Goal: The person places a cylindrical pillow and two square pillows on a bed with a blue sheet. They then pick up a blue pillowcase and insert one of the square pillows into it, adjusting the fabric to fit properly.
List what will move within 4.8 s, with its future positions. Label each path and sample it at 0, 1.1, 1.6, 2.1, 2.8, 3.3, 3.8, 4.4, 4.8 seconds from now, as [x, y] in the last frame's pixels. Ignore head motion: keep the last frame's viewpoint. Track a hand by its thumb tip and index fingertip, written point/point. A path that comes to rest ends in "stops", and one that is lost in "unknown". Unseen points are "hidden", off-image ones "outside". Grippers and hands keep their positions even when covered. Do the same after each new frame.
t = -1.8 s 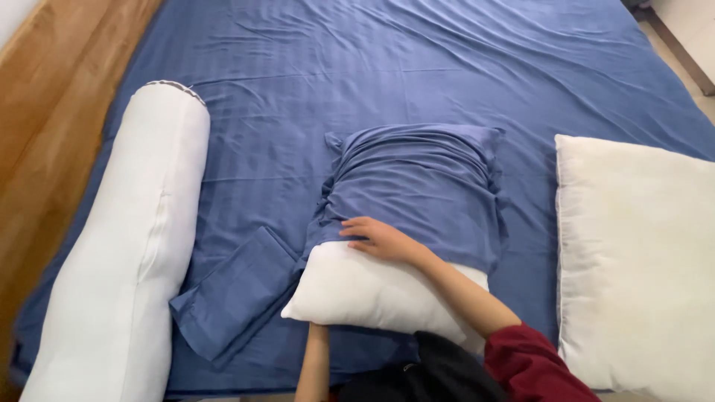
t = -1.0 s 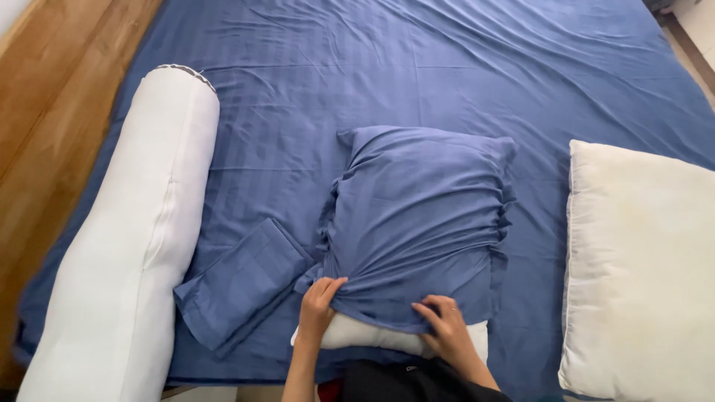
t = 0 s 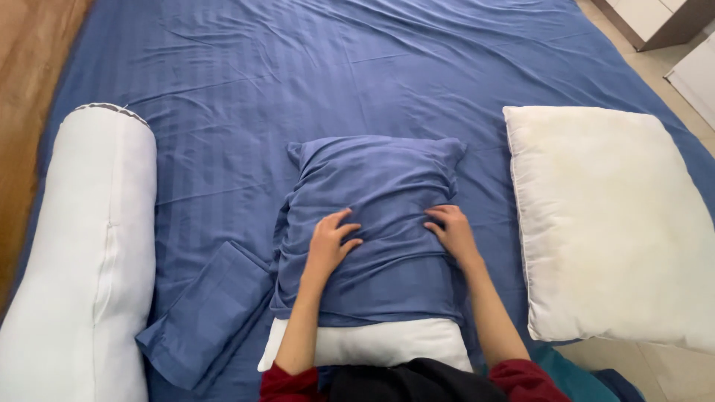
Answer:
blue striped pillowcase: [372, 229] [384, 221] [373, 222] [363, 143] [351, 158] [360, 171] [356, 175] [352, 184] [346, 189]
white square pillow: [366, 343] [392, 339] [387, 336] [380, 261] [363, 246] [336, 261] [336, 258] [371, 266] [315, 290]
left hand: [359, 245]/[353, 225] [314, 208]/[312, 205] [303, 250]/[284, 240] [294, 206]/[273, 197] [418, 243]/[427, 225] [417, 252]/[411, 231] [331, 236]/[302, 227] [303, 289]/[297, 290] [289, 288]/[283, 279]
right hand: [429, 223]/[433, 214] [419, 233]/[421, 232] [437, 217]/[456, 208] [433, 161]/[448, 143] [451, 216]/[447, 199] [450, 272]/[450, 255] [366, 249]/[365, 236] [311, 273]/[306, 256] [319, 287]/[317, 277]

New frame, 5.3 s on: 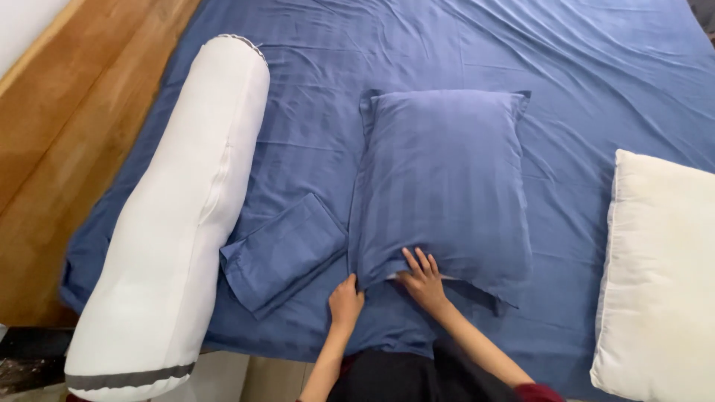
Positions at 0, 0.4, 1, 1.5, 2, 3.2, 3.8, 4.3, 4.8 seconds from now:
blue striped pillowcase: [442, 188] [443, 186] [456, 186] [456, 171] [454, 172] [449, 188] [443, 191] [452, 183] [462, 189]
white square pillow: [442, 276] [448, 273] [458, 268] [466, 264] [469, 223] hidden hidden hidden [455, 269]
left hand: [360, 289]/[354, 280] [347, 294]/[339, 291] [359, 275]/[374, 259] [426, 265]/[433, 253] [450, 206]/[461, 195] [431, 288]/[435, 286] [462, 251]/[488, 246] [507, 243]/[511, 236] [418, 265]/[427, 243]
right hand: [399, 278]/[401, 270] [402, 260]/[400, 248] [528, 308]/[521, 285] [520, 259]/[523, 250] [430, 261]/[436, 243] [461, 297]/[468, 290] [507, 294]/[516, 290] [508, 271]/[515, 266] [515, 286]/[520, 271]

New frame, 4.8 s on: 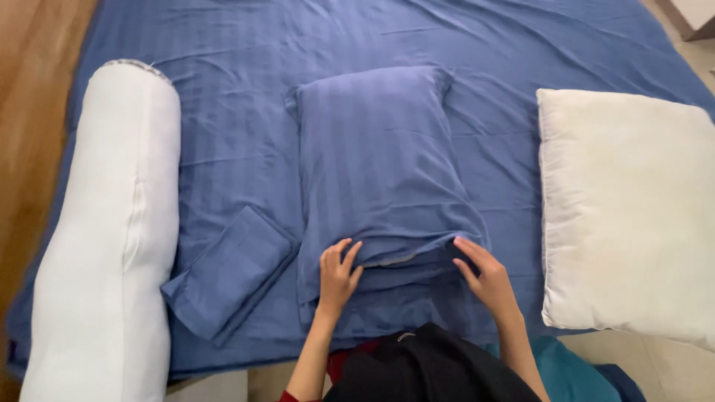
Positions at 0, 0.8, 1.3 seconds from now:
blue striped pillowcase: [382, 179] [382, 186] [362, 189]
white square pillow: [393, 260] [369, 266] [352, 267]
left hand: [359, 264]/[360, 241] [337, 273]/[319, 247] [331, 264]/[335, 246]
right hand: [452, 263]/[453, 246] [361, 277]/[366, 267] [310, 297]/[312, 292]

